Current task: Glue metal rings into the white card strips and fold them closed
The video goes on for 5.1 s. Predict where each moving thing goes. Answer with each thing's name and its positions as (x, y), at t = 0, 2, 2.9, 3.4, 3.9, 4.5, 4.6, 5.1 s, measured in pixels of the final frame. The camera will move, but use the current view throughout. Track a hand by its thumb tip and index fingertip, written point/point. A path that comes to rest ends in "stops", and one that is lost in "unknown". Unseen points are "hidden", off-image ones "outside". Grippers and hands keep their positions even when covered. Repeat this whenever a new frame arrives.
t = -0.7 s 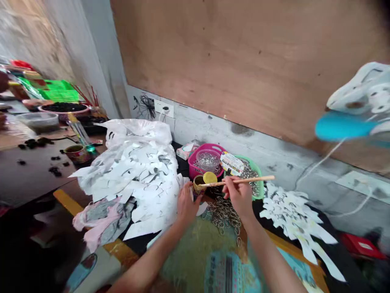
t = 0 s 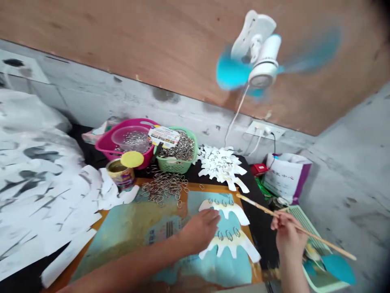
long wooden glue brush: (295, 226) (278, 238) (287, 250) (289, 246) (243, 233) (262, 233) (256, 228) (255, 229)
right hand: (282, 216)/(278, 215) (264, 226)/(260, 227) (276, 237)/(275, 238) (278, 236)/(279, 231) (230, 224)/(229, 227) (249, 223)/(249, 227) (247, 219)/(247, 219) (249, 220)/(248, 218)

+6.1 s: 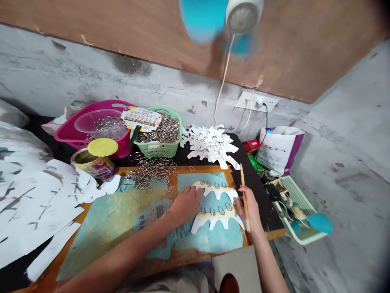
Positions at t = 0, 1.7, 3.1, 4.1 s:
long wooden glue brush: (245, 198) hidden (161, 172) (134, 267)
notched white card strip: hidden hidden (108, 240) (126, 241)
left hand: (198, 198)/(200, 192) (160, 228)/(161, 225) (103, 222)/(107, 213) (125, 247)/(109, 211)

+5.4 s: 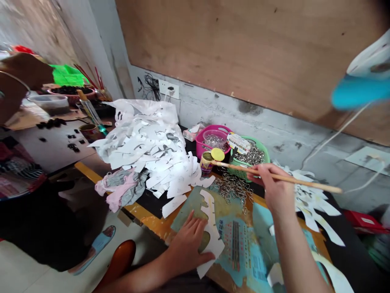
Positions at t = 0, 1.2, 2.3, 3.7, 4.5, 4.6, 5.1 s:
long wooden glue brush: (271, 176) (274, 223) (260, 224) (293, 266) (285, 259) (286, 258) (289, 260)
right hand: (259, 168)/(256, 172) (273, 212)/(271, 216) (257, 211)/(256, 222) (277, 262)/(281, 268) (272, 253)/(274, 258) (270, 249)/(273, 255) (276, 253)/(280, 261)

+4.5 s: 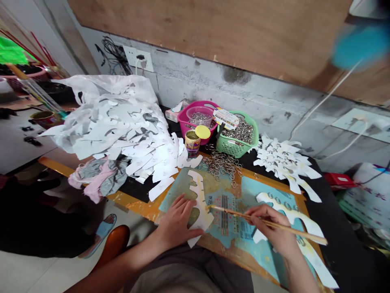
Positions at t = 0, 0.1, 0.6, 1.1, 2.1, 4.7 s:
long wooden glue brush: (266, 223) (267, 222) (270, 223) (264, 216) (242, 176) hidden
notched white card strip: (202, 206) (203, 206) (203, 206) (202, 206) (202, 205) (199, 196)
left hand: (204, 233)/(197, 205) (204, 234)/(197, 205) (203, 233)/(198, 205) (203, 234)/(198, 205) (205, 235)/(199, 206) (198, 218)/(197, 205)
right hand: (255, 220)/(257, 223) (253, 216)/(256, 221) (258, 219)/(262, 225) (251, 212)/(253, 217) (229, 173)/(233, 176) unknown

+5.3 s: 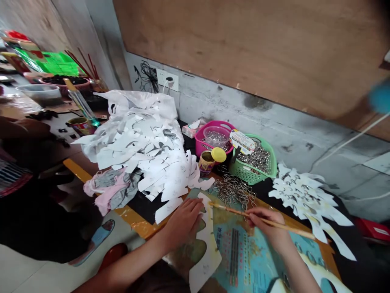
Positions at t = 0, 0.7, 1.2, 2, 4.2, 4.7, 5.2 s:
long wooden glue brush: (263, 221) (264, 216) (266, 213) (261, 213) hidden hidden (273, 229)
left hand: (200, 215)/(207, 208) (199, 212)/(206, 201) stops

